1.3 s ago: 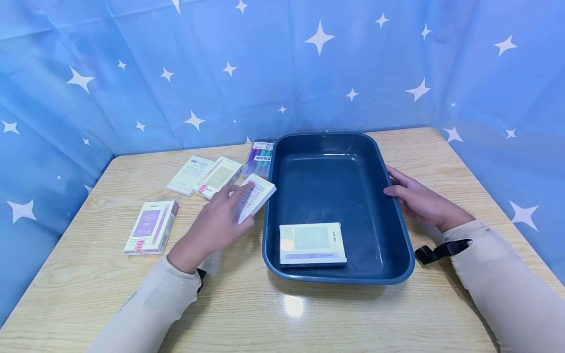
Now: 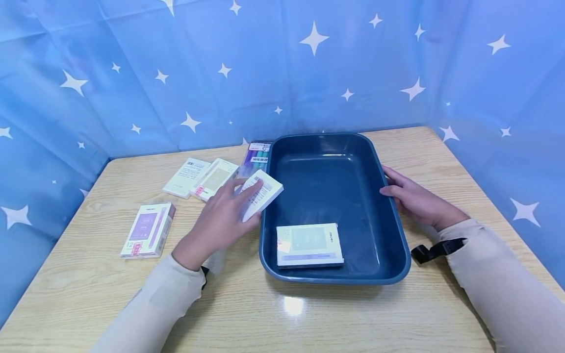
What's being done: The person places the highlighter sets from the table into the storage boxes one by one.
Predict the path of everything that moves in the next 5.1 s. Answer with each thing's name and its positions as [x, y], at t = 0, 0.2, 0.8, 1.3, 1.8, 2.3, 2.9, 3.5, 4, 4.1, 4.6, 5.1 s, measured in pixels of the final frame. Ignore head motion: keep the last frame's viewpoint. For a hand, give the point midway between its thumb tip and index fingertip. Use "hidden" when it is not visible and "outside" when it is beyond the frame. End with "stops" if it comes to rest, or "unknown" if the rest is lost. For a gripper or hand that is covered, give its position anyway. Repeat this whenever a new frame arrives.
white highlighter box with barcode and text: [259, 194] [260, 193] [263, 191] [268, 188] [272, 188] [278, 188] [287, 187] [292, 187] [296, 189] [296, 190] [299, 191] [303, 195]
left hand: [268, 196] [269, 196] [273, 194] [279, 191] [283, 191] [291, 190] [298, 190] [303, 189] [308, 191] [309, 192] [313, 194] [317, 198]

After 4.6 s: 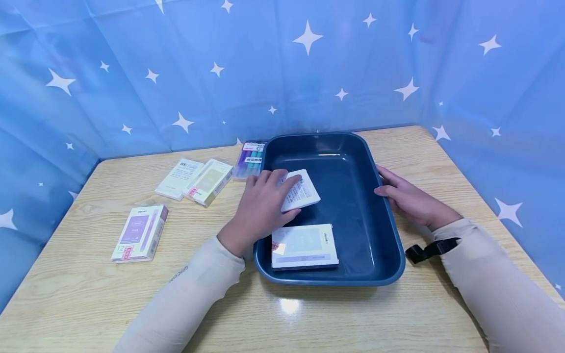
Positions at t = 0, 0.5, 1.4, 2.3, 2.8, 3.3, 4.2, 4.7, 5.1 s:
white highlighter box with barcode and text: [294, 192] [297, 196] [300, 204] [297, 207] stops
left hand: [307, 194] [312, 198] [317, 209] [314, 212] [313, 213] [311, 213] [304, 193] [278, 171] [262, 167]

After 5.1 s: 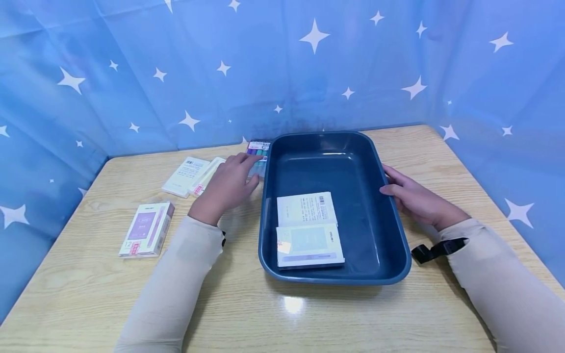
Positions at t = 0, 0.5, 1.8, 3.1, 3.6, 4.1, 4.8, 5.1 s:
clear pack of colorful highlighters: [259, 160] [259, 160] [254, 163] [250, 178] [249, 182] [249, 183] stops
left hand: [268, 166] [257, 171] [260, 184] [253, 189] [251, 194] [256, 191] [257, 197] [256, 199]

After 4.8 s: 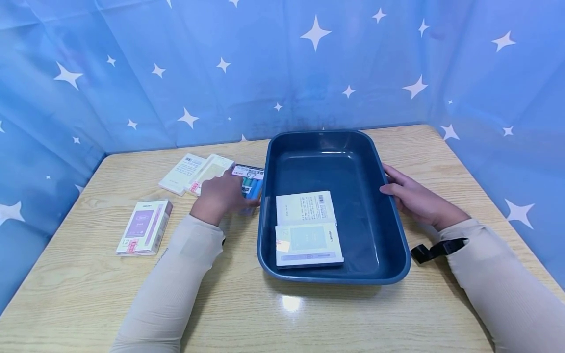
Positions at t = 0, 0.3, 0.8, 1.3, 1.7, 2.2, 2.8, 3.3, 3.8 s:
clear pack of colorful highlighters: [247, 184] [247, 185] [246, 185] [246, 185] [245, 184] [245, 183] [243, 179] [239, 172] [243, 167]
left hand: [256, 196] [255, 197] [253, 198] [253, 193] [255, 190] [254, 187] [255, 183] [254, 176] [257, 169]

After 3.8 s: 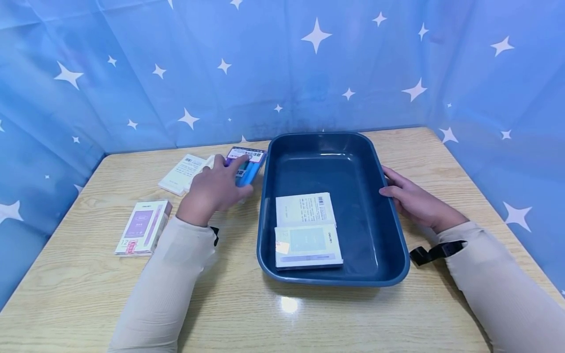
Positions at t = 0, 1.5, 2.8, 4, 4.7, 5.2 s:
clear pack of colorful highlighters: [243, 168] [258, 165] [262, 165] [271, 165] [282, 165] [286, 165]
left hand: [257, 170] [269, 170] [274, 172] [281, 170] [292, 171] [295, 171]

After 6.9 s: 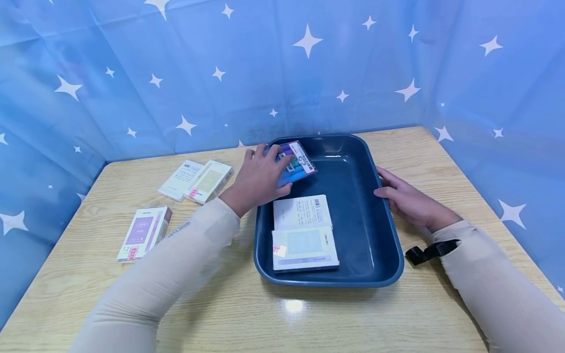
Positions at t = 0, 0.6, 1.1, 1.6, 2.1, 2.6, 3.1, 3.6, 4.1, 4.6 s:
clear pack of colorful highlighters: [290, 166] [293, 169] [297, 172] [300, 175] [302, 178] [303, 180] stops
left hand: [300, 170] [304, 174] [306, 177] [307, 184] [309, 186] [309, 188] [309, 188] [307, 188] [306, 185] [285, 167]

